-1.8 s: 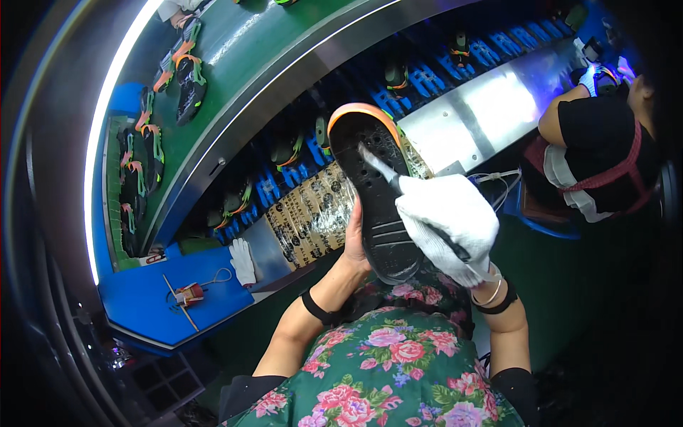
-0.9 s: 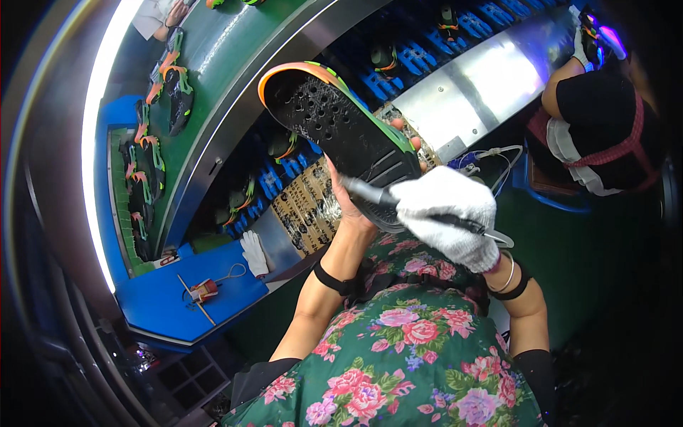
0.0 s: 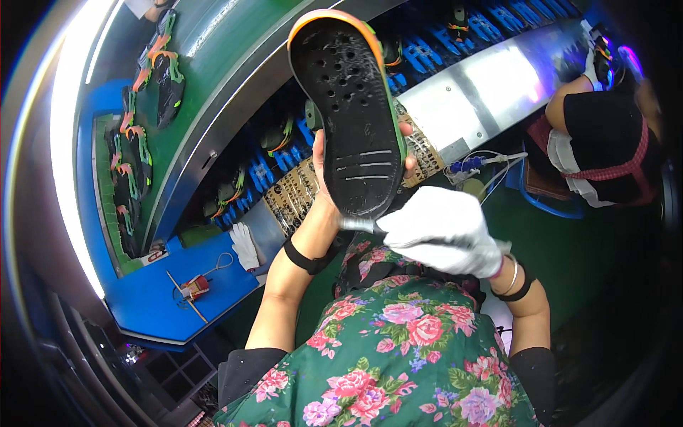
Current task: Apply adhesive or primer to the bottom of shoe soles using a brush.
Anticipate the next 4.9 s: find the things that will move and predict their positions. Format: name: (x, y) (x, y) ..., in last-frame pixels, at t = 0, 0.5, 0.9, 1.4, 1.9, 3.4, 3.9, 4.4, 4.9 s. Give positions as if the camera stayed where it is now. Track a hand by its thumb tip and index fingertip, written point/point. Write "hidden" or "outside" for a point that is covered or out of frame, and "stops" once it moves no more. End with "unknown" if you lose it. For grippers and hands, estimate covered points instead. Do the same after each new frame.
adhesive brush with black handle: (382, 227) (348, 221) (331, 220) (350, 181) (403, 188) (488, 162) (531, 222) (471, 326) (499, 357)
black sole with orange and green trim: (352, 115) (342, 130) (338, 139) (316, 164) (195, 106) hidden (131, 84) stops
black sole with orange and green trim: hidden hidden hidden hidden hidden outside (368, 187) (410, 292) (423, 306)
left hand: (309, 127)/(387, 103) (290, 137)/(364, 126) (297, 134)/(353, 131) (303, 152)/(352, 146) (155, 145)/(215, 73) unknown
right hand: (401, 247)/(393, 236) (373, 251)/(355, 239) (354, 246)/(339, 237) (368, 197)/(361, 184) (417, 200)/(417, 189) (491, 173)/(490, 165) (536, 231)/(546, 219) (480, 334)/(487, 311) (482, 364)/(495, 377)

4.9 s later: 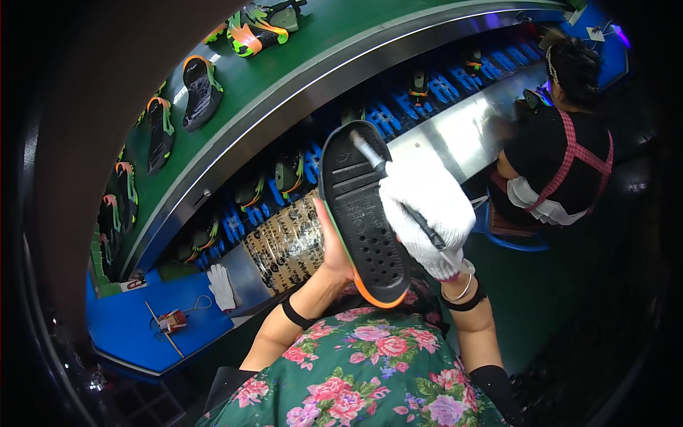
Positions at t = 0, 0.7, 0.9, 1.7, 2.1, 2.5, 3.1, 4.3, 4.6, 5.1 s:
adhesive brush with black handle: (386, 171) (360, 190) (355, 197) (368, 188) (360, 202) (356, 212) (363, 215) (363, 203) (375, 208) (379, 206)
black sole with orange and green trim: (363, 213) (351, 204) (352, 193) (343, 176) (331, 161) (322, 153) (319, 141) (331, 124) (337, 122) (369, 141)
left hand: (304, 200)/(374, 188) (300, 193)/(354, 169) (318, 210)/(364, 186) (296, 162)/(370, 177) (284, 153)/(364, 170) (265, 155)/(352, 140) (262, 142)/(351, 141) (268, 124)/(362, 125) (277, 118)/(368, 124) (295, 111)/(392, 125)
right hand: (391, 202)/(389, 183) (377, 218)/(377, 207) (368, 234)/(356, 216) (380, 221)/(372, 202) (368, 238)/(357, 220) (373, 236)/(368, 222) (377, 235)/(376, 222) (379, 234)/(373, 215) (389, 225)/(389, 210) (394, 231)/(389, 216)

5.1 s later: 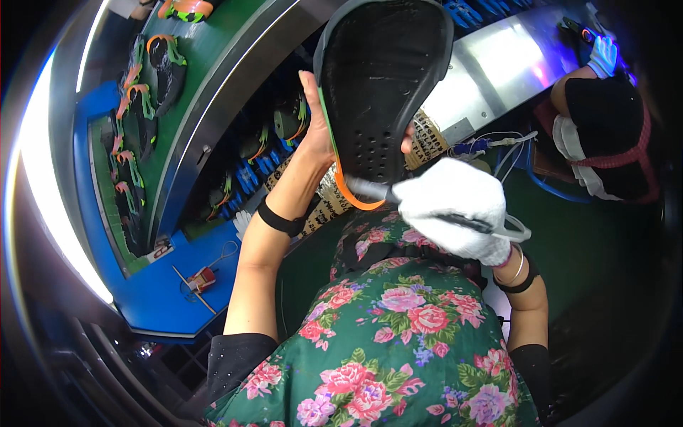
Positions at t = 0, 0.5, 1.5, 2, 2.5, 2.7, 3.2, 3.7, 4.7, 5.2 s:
adhesive brush with black handle: (393, 195) (383, 227) (455, 165) (461, 128) (460, 137) (419, 156) (431, 151) (416, 203) (420, 204) (437, 164)
black sole with orange and green trim: (376, 101) (403, 138) (405, 132) (427, 150) (408, 136) (402, 118) (377, 98) (373, 89) (442, 108) (424, 96)
left hand: (270, 78)/(407, 77) (358, 85)/(422, 120) (351, 136)/(406, 131) (384, 147)/(440, 143) (360, 131)/(430, 123) (368, 123)/(431, 111) (347, 97)/(425, 75) (339, 87)/(413, 65) (390, 104)/(430, 106) (383, 87)/(429, 94)
right hand: (411, 224)/(405, 212) (409, 246)/(398, 239) (464, 192)/(469, 185) (461, 186)/(452, 156) (469, 177)/(472, 163) (439, 186)/(434, 175) (441, 194)/(439, 182) (437, 231)/(436, 218) (440, 232)/(434, 221) (454, 182)/(456, 171)

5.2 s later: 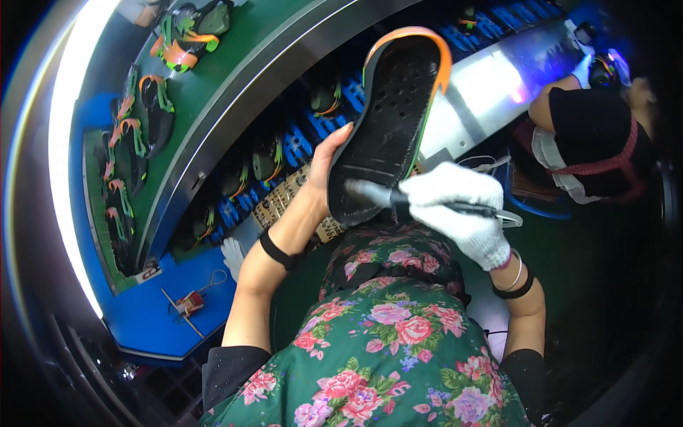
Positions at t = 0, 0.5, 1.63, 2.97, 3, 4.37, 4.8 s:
adhesive brush with black handle: (397, 199) (384, 225) (479, 145) (490, 164) (493, 164) (400, 152) (373, 189)
black sole with orange and green trim: (388, 130) (367, 135) hidden hidden hidden (238, 16) (238, 16)
black sole with orange and green trim: hidden hidden hidden outside outside (379, 164) (389, 178)
left hand: (348, 124)/(393, 128) (325, 124)/(392, 128) outside outside outside (320, 143)/(385, 123) (330, 168)/(393, 172)
right hand: (414, 214)/(415, 204) (405, 244)/(399, 232) (486, 157)/(485, 150) (496, 172)/(495, 166) (500, 171)/(500, 166) (417, 188)/(421, 180) (385, 236)/(378, 208)

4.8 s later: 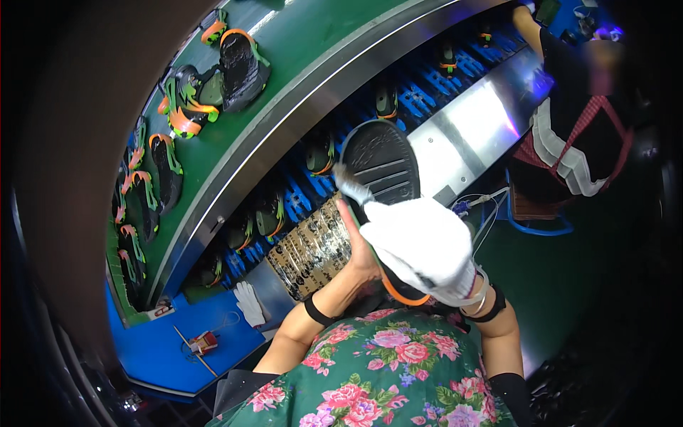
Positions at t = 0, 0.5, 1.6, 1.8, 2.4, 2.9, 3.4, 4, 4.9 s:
adhesive brush with black handle: (369, 204) (400, 172) (381, 205) (390, 197) (386, 208) (384, 216) (386, 218) (396, 211) (394, 220)
black sole with orange and green trim: (384, 205) (376, 209) (370, 184) (367, 180) (353, 159) (344, 148) (341, 139) (341, 129) (350, 132)
left hand: (329, 207)/(386, 195) (324, 201)/(374, 178) (314, 176)/(400, 173) (307, 171)/(399, 170) (299, 154)/(387, 154) (287, 147)/(377, 136) (284, 138)/(375, 128) (278, 132)/(372, 123) (285, 130)/(376, 118)
right hand: (387, 249)/(376, 219) (413, 213)/(409, 189) (388, 244)/(379, 226) (409, 234)/(399, 219) (404, 244)/(395, 229) (404, 240)/(401, 224) (405, 243)/(402, 232) (408, 242)/(403, 224) (411, 238)/(411, 229)

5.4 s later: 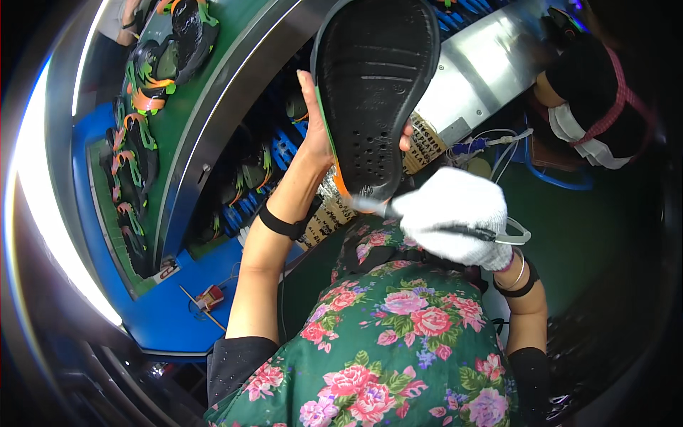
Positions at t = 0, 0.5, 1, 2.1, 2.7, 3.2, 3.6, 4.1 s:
adhesive brush with black handle: (391, 210) (381, 218) (430, 135) (404, 90) (388, 95) (352, 147) (373, 143) (366, 174)
black sole with orange and green trim: (371, 105) (400, 126) (398, 131) (407, 132) (370, 113) (340, 81) (326, 75) (320, 71)
left hand: (279, 73)/(404, 82) (355, 75)/(415, 108) (375, 119)/(404, 116) (366, 136)/(417, 128) (330, 121)/(391, 99) (314, 91)/(390, 62) (291, 82)/(372, 43) (284, 80)/(371, 47)
right hand: (418, 229)/(413, 223) (406, 243)/(390, 234) (450, 151)/(448, 140) (423, 161)/(403, 134) (409, 156)/(400, 125) (387, 178)/(379, 164) (402, 171)/(396, 154) (382, 211)/(366, 198)

